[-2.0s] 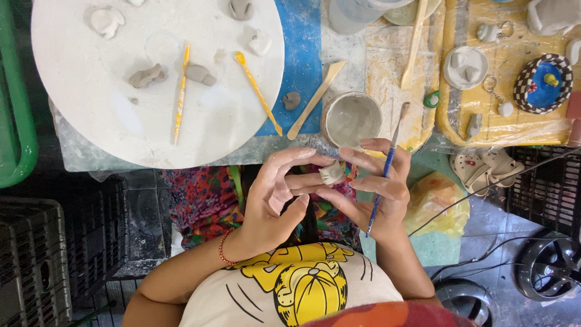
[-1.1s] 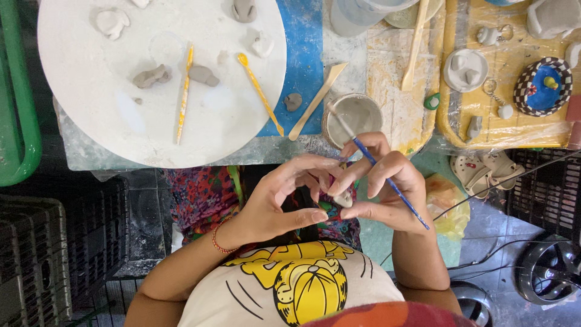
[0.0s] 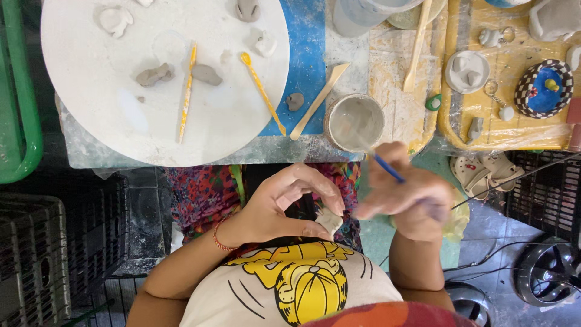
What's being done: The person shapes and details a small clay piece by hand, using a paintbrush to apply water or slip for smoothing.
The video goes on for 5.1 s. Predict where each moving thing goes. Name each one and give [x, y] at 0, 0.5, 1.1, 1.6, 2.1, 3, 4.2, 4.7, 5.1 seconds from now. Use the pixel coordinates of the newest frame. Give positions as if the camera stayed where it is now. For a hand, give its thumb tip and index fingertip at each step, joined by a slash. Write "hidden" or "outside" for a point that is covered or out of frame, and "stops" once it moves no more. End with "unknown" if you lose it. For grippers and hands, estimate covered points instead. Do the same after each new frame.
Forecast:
blue-handled paintbrush: [396, 176] [436, 198] [430, 168] [438, 170] [450, 171] [436, 164] [464, 177] [443, 175] [461, 176]
left hand: [323, 239]/[328, 195] [325, 235]/[326, 188] [328, 236]/[334, 189] [330, 234]/[333, 189] [330, 234]/[333, 186] [329, 231]/[332, 182] stops
right hand: [422, 217]/[387, 212] [447, 204]/[420, 207] [423, 183]/[402, 183] [425, 189]/[403, 184] [432, 187]/[415, 182] [412, 178]/[410, 178] [443, 181]/[436, 182] [404, 183]/[411, 185] [437, 168]/[437, 176]

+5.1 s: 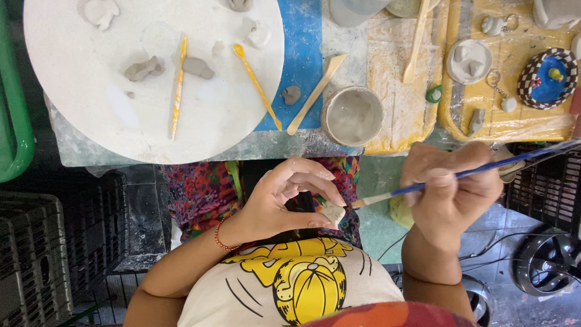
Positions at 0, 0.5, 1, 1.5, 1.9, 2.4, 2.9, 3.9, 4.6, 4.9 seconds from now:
small gray clay piece: [333, 213] [332, 213] [333, 212] [333, 211] [333, 208] [333, 202] [334, 200] [325, 184] stops
blue-handled paintbrush: [465, 174] [441, 174] [445, 172] [466, 188] [465, 209] [456, 222] [460, 214] [420, 206] [419, 225] [430, 224]
left hand: [326, 227]/[327, 176] [324, 225]/[327, 173] [325, 226]/[328, 173] [326, 224]/[327, 171] [328, 220]/[325, 182] [334, 215]/[324, 182] [333, 214]/[326, 182] [321, 197]/[318, 174] stops
right hand: [440, 166]/[439, 174] [429, 185]/[411, 182] [425, 184]/[410, 182] [460, 182]/[445, 183] [471, 218]/[448, 197] [448, 231]/[428, 206] [460, 220]/[438, 202] [399, 203]/[405, 193] [380, 206]/[389, 205] [398, 206]/[413, 199]

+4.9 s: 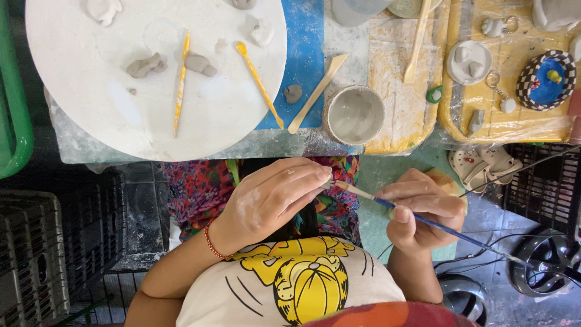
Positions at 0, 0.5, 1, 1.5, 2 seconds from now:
small gray clay piece: [327, 183] [326, 183] [325, 192] [327, 206] [329, 201]
blue-handled paintbrush: [431, 223] [427, 223] [412, 191] [400, 200] [406, 198]
left hand: [320, 192]/[322, 172] [321, 190]/[321, 171] [323, 203]/[319, 176] [328, 218]/[320, 179] [329, 215]/[324, 180]
right hand: [399, 206]/[414, 199] [397, 207]/[410, 200] [371, 202]/[386, 201] [340, 213]/[376, 211] [340, 212]/[380, 212]

